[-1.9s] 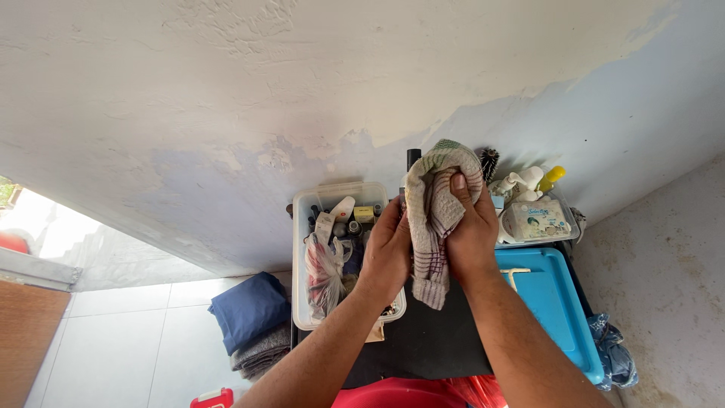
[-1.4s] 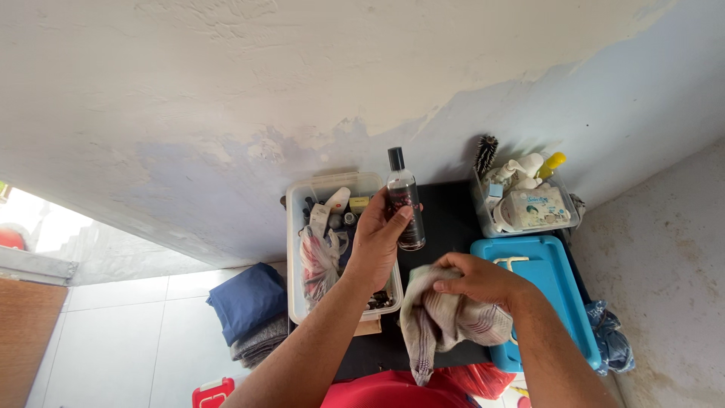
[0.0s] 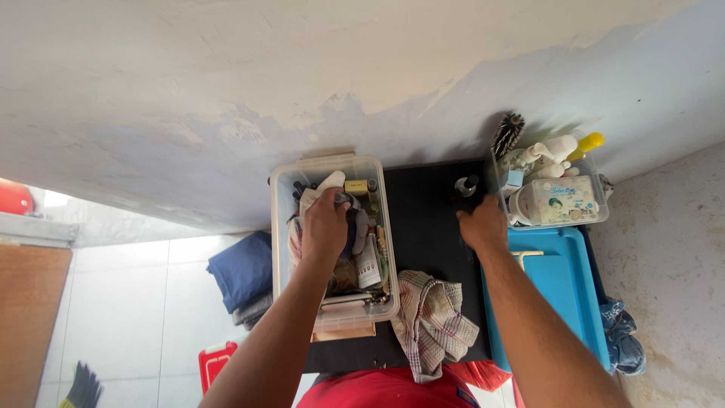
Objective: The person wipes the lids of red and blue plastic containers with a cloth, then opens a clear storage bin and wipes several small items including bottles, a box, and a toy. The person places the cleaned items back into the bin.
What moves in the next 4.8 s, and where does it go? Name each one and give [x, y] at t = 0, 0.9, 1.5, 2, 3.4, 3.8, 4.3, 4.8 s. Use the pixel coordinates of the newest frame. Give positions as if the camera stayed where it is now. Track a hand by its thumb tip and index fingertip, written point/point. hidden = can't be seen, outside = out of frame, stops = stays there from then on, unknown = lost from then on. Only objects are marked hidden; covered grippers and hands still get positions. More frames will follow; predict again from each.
checkered cloth: [432, 322] [418, 251] [392, 335] [440, 293] [425, 322] stops
clear bottle with black cap and dark label: [466, 190] [466, 190] [466, 190] [466, 190] [466, 190] [466, 190] [473, 171] [469, 173]
small spray bottle with clear cap: [342, 201] [351, 193] [361, 185] [417, 198] [481, 240] [488, 221] [479, 196] [477, 195]
left hand: [345, 207]/[340, 195] [393, 169]/[406, 159] [338, 151]/[367, 140] [410, 185]/[432, 172] [478, 241]/[489, 218] [461, 210]/[447, 176] [466, 182]/[471, 157] [458, 189]/[451, 153]
right hand: [459, 214]/[484, 198] [431, 269]/[448, 207] [387, 290]/[397, 248] [415, 284]/[438, 233] [473, 260]/[484, 238] [478, 227]/[493, 219] [471, 201]/[488, 190] [463, 230]/[488, 211]

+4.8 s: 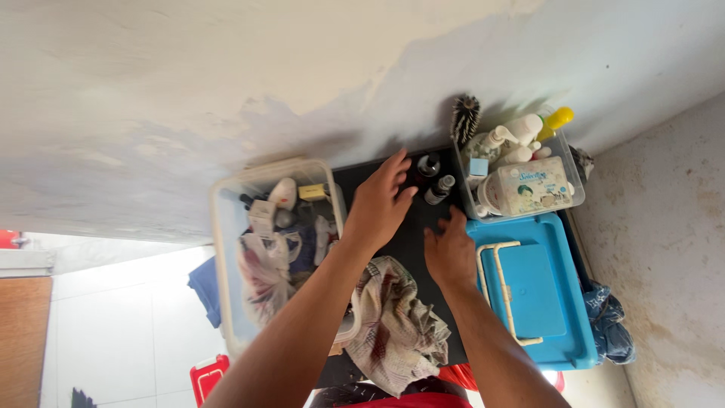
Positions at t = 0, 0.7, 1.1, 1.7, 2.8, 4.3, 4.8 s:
checkered cloth: [392, 325] [392, 325] [392, 325] [392, 325] [397, 335] [362, 282] [434, 277]
green and white sachet: [330, 283] [330, 283] [327, 275] [321, 260] [342, 250] hidden [397, 260]
left hand: [410, 191]/[399, 154] [339, 257]/[324, 237] [334, 267]/[314, 247] [306, 252]/[317, 254] [332, 258]/[321, 258] [353, 246]/[376, 231] [399, 258]/[389, 256]
right hand: [427, 232]/[452, 209] [396, 267]/[403, 249] [391, 268]/[397, 253] [336, 273]/[336, 258] [394, 314]/[400, 274] [382, 264]/[384, 240] [453, 228]/[433, 205]

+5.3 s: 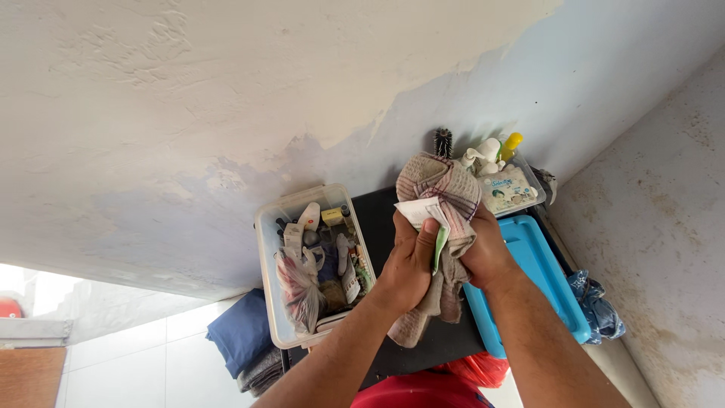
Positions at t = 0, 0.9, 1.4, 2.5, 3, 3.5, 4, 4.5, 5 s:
checkered cloth: [442, 227] [411, 242] [439, 331] [421, 321] [398, 214] [358, 202] [385, 197] [409, 203] [401, 197]
green and white sachet: [426, 227] [384, 192] [420, 235] [426, 237] stops
green and white sachet: [350, 284] [350, 284] [350, 284] hidden [331, 215] [346, 221] [362, 227] [380, 235] [369, 229]
left hand: [428, 213]/[420, 199] [368, 192]/[383, 185] [406, 225]/[408, 223] [351, 282]/[345, 281] [321, 208]/[323, 206] [340, 209]/[357, 197] [373, 218]/[376, 196] [394, 231]/[401, 204] [390, 224]/[401, 210]
right hand: [442, 207]/[438, 191] [406, 254]/[410, 227] [428, 260]/[420, 259] [419, 332]/[427, 281] [425, 204]/[436, 181] [365, 189]/[380, 177] [389, 185]/[402, 180] [414, 177]/[425, 179] [405, 178]/[417, 174]

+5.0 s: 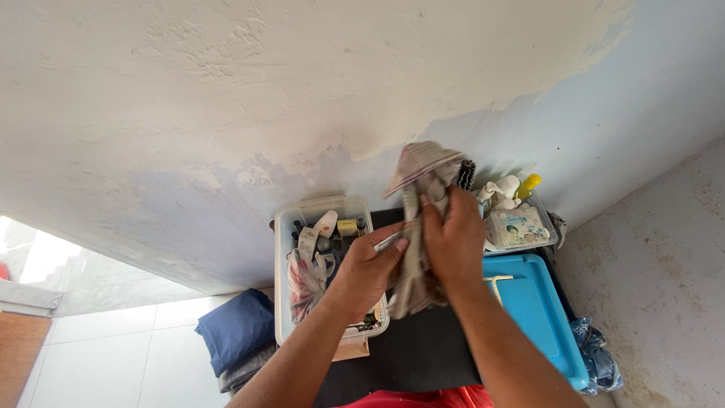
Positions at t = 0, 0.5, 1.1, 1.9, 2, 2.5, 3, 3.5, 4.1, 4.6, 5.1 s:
checkered cloth: [419, 215] [391, 281] [406, 312] [413, 350] [413, 350] [413, 350] [426, 363] stops
green and white sachet: [387, 240] [390, 242] [405, 277] [418, 290] [425, 288] [439, 260] stops
small grey teddy bear with red bow: [354, 258] [354, 258] [354, 258] [354, 258] [354, 258] [354, 258] [358, 260] [360, 248] [414, 248] [517, 316] [526, 310]
left hand: [406, 239]/[417, 228] [387, 211]/[348, 201] [412, 246]/[377, 247] [413, 282]/[406, 260] [402, 272]/[392, 252] [364, 290]/[361, 283] [354, 278]/[355, 271] [356, 262]/[359, 259] [410, 258]/[413, 241] [526, 303]/[517, 282] [464, 279]/[458, 262]
right hand: [426, 198]/[437, 196] [404, 226]/[386, 228] [427, 257]/[413, 264] [428, 296]/[427, 294] [440, 284]/[437, 287] [427, 281]/[451, 267] [434, 338]/[429, 321] [426, 295]/[428, 283] [421, 262]/[420, 258] [540, 325]/[540, 321] [545, 301]/[553, 295]

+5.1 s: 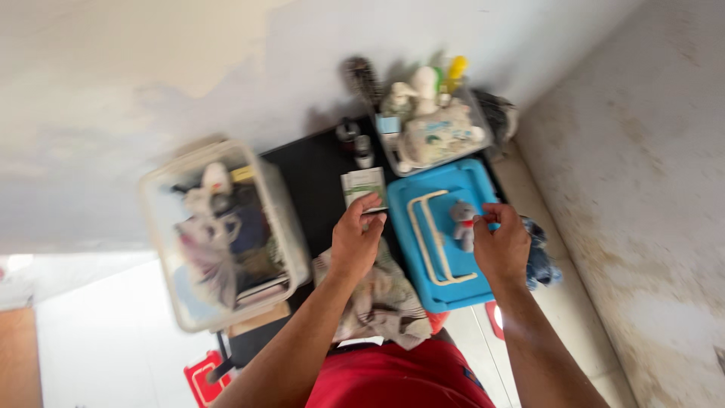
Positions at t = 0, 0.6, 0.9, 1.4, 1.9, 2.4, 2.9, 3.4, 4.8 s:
bunch of white beads and green bangle: [306, 249] [306, 249] [289, 248] [251, 245] [249, 218] [380, 190] [342, 192] [335, 194] [330, 192]
left hand: [383, 214]/[377, 194] [287, 245]/[287, 225] [302, 259]/[297, 241] [240, 250]/[234, 236] [181, 216]/[202, 217] [319, 183]/[322, 178] [297, 156]/[300, 147] [310, 163]/[307, 151] [305, 232]/[299, 215]
right hand: [478, 216]/[487, 207] [269, 239]/[267, 228] [275, 245]/[264, 234] [258, 239]/[258, 224] [244, 221]/[239, 215] [387, 187]/[385, 185] [352, 196]/[352, 187] [349, 204]/[350, 193] [308, 231]/[305, 219]

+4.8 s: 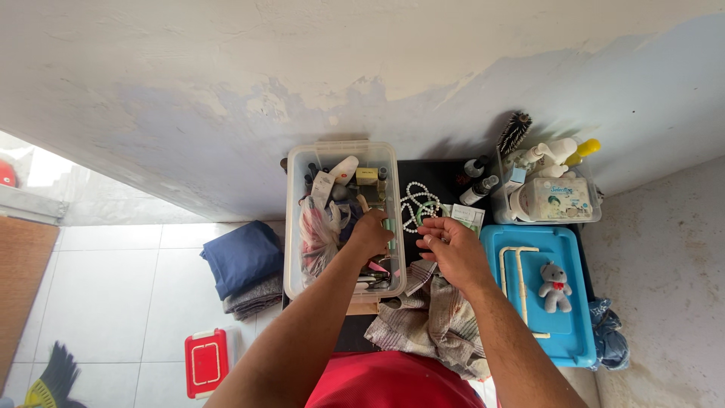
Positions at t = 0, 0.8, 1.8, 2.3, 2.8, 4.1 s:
small mint green tube: hidden [453, 209] [454, 176] [444, 170] stops
small beige cosmetic stick: [362, 203] [418, 206] hidden hidden [451, 184] [451, 193]
left hand: [390, 235]/[386, 218] [424, 208]/[422, 191] [446, 158]/[441, 147] [367, 194]/[364, 193] [362, 195]/[364, 192] [384, 237]/[375, 210]
right hand: [428, 235]/[423, 224] [451, 220]/[449, 211] [448, 185]/[457, 176] [440, 177]/[452, 164] [455, 212]/[463, 198] [449, 221]/[451, 209]

